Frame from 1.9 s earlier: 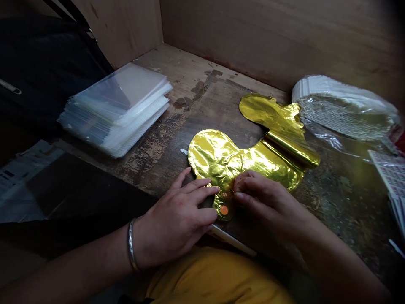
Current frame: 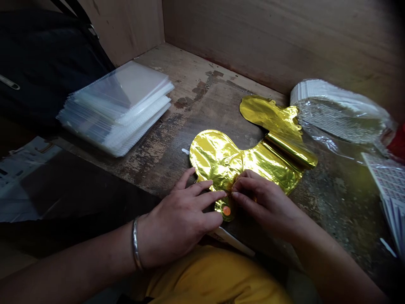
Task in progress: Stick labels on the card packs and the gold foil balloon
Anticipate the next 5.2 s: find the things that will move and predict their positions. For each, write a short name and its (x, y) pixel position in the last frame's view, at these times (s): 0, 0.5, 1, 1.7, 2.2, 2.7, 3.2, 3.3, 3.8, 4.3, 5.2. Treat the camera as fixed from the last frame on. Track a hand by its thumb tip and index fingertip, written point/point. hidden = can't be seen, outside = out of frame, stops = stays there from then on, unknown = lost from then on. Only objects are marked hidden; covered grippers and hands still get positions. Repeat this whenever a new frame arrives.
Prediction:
sheet of CE labels: (234, 242) (236, 244) (229, 242) (244, 247) (245, 244) (246, 241) (256, 252) (254, 253) (251, 250) (244, 247) (243, 250)
gold foil balloon: (248, 165) (247, 165) (248, 169) (248, 164) (287, 116) (279, 122) stops
left hand: (215, 222)/(218, 222) (215, 223)/(218, 221) (208, 226)/(204, 229) (225, 231)/(219, 230) (212, 219)/(217, 218) (244, 215)/(230, 213) (250, 229)/(237, 229) (249, 230)/(238, 234) (247, 231)/(241, 232) (249, 236)/(241, 229) (240, 228)/(238, 216)
right hand: (233, 193)/(236, 201) (234, 187)/(245, 178) (236, 220)/(228, 202) (247, 206)/(234, 192) (327, 92)/(329, 95) (277, 240)/(268, 239) (273, 239)/(268, 222) (258, 235)/(253, 235) (258, 233)/(251, 222) (258, 234)/(255, 227) (255, 235)/(248, 235)

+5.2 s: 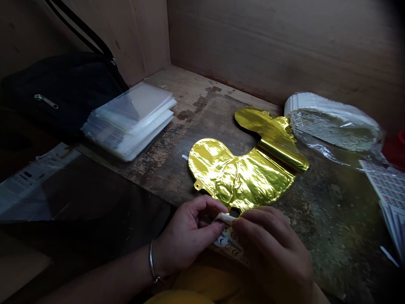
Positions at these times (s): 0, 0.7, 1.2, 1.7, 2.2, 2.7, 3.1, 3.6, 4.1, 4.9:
sheet of CE labels: (230, 241) (225, 249) (250, 255) (243, 238) (245, 238) (244, 238) (243, 237) (243, 238) (226, 241) (228, 240)
small CE sticker: hidden (225, 229) (244, 195) (226, 193) (222, 195) (221, 195) (222, 195) (222, 197) hidden hidden
left hand: (229, 223)/(228, 213) (226, 233)/(225, 228) (221, 241)/(227, 228) (207, 219)/(212, 220) (208, 221)/(212, 221) (209, 221)/(210, 222) (213, 222)/(214, 222) (215, 224)/(216, 222) (201, 228)/(203, 228) (202, 232)/(205, 233)
right hand: (242, 230)/(235, 228) (237, 235)/(229, 234) (251, 195)/(251, 199) (228, 187)/(231, 196) (224, 191)/(227, 200) (222, 191)/(226, 200) (222, 191)/(225, 201) (237, 186)/(242, 188) (226, 218)/(217, 207) (228, 204)/(218, 199)

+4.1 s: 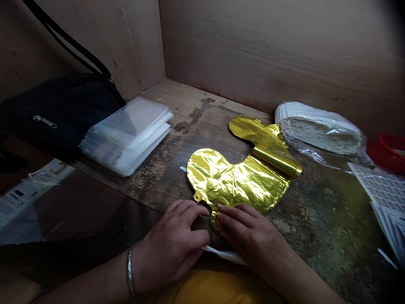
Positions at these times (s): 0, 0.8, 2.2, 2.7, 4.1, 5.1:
sheet of CE labels: (228, 256) (229, 254) (254, 261) (242, 245) (264, 254) (268, 262)
gold foil balloon: (238, 182) (240, 181) (228, 186) (240, 168) (265, 139) (265, 139)
left hand: (202, 244)/(204, 244) (203, 247)/(206, 248) (215, 247)/(219, 246) (215, 242)/(216, 238) (232, 237)/(226, 205) (232, 242)/(230, 234)
right hand: (227, 231)/(217, 220) (228, 216)/(217, 211) (242, 175)/(240, 191) (258, 168)/(254, 172) (312, 253)/(313, 218) (308, 268)/(300, 262)

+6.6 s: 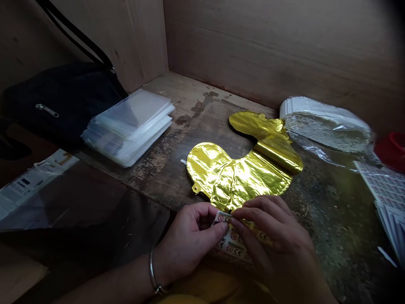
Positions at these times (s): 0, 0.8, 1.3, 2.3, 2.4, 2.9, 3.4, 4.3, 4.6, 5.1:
sheet of CE labels: (234, 240) (230, 240) (226, 244) (225, 239) (230, 238) (226, 241) (227, 242) (246, 240) (247, 242) (250, 244)
right hand: (238, 219)/(236, 222) (236, 221)/(230, 219) (234, 231)/(228, 224) (235, 221)/(231, 223) (232, 218)/(230, 212) (233, 224)/(225, 220) (232, 220)/(228, 221) (267, 222)/(263, 212) (261, 232)/(262, 245) (266, 232)/(266, 239)

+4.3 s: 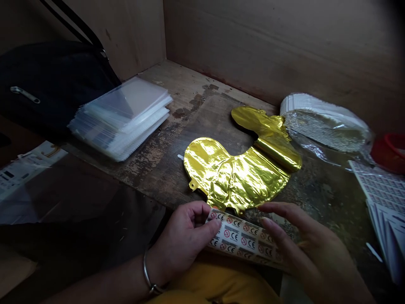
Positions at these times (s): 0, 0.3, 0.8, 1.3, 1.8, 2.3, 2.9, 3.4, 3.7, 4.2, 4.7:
sheet of CE labels: (244, 239) (244, 241) (248, 242) (236, 242) (232, 243) (228, 243) (225, 244) (242, 242) (242, 242) (237, 245) (241, 245)
left hand: (223, 223)/(218, 227) (229, 223)/(224, 223) (227, 221)/(226, 232) (231, 221)/(231, 234) (232, 222)/(229, 236) (229, 223)/(229, 236) (230, 220)/(226, 237) (237, 240)/(238, 238) (234, 234)/(237, 237) (232, 236)/(239, 242) (233, 237)/(235, 246)
right hand: (265, 221)/(261, 210) (259, 231)/(259, 243) (264, 230)/(263, 237) (239, 226)/(233, 225) (240, 230)/(233, 230) (237, 229)/(230, 229) (239, 234)/(231, 233) (242, 226)/(244, 240) (247, 219)/(245, 218) (237, 232)/(229, 229) (238, 229)/(235, 236)

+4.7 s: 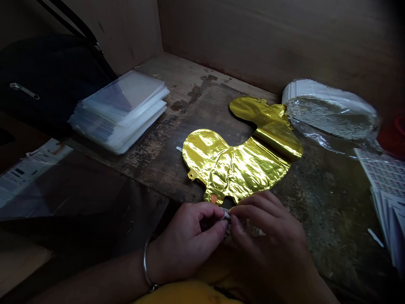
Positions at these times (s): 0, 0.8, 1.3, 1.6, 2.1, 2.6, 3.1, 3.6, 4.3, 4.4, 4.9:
sheet of CE labels: (237, 229) (239, 229) (241, 237) (225, 226) (242, 230) (239, 230) (238, 234) (239, 235) (235, 232) stops
small CE sticker: hidden hidden hidden hidden (232, 221) (232, 221) (231, 222) (231, 222) (223, 186) (222, 185) (216, 185)
left hand: (229, 222)/(232, 230) (228, 223)/(231, 235) (221, 224)/(230, 207) (222, 213)/(236, 222) (228, 227)/(239, 226) (226, 227)/(236, 229) (227, 228)/(238, 231) (226, 227)/(239, 227) (201, 224)/(208, 227) (202, 215)/(206, 221) (198, 210)/(200, 214)
right hand: (235, 214)/(231, 221) (230, 216)/(228, 223) (237, 203)/(236, 210) (235, 216)/(231, 214) (245, 217)/(239, 221) (243, 215)/(244, 223) (236, 220)/(238, 225) (235, 219)/(237, 227) (227, 182)/(231, 189) (224, 181)/(227, 187) (219, 182)/(222, 189)

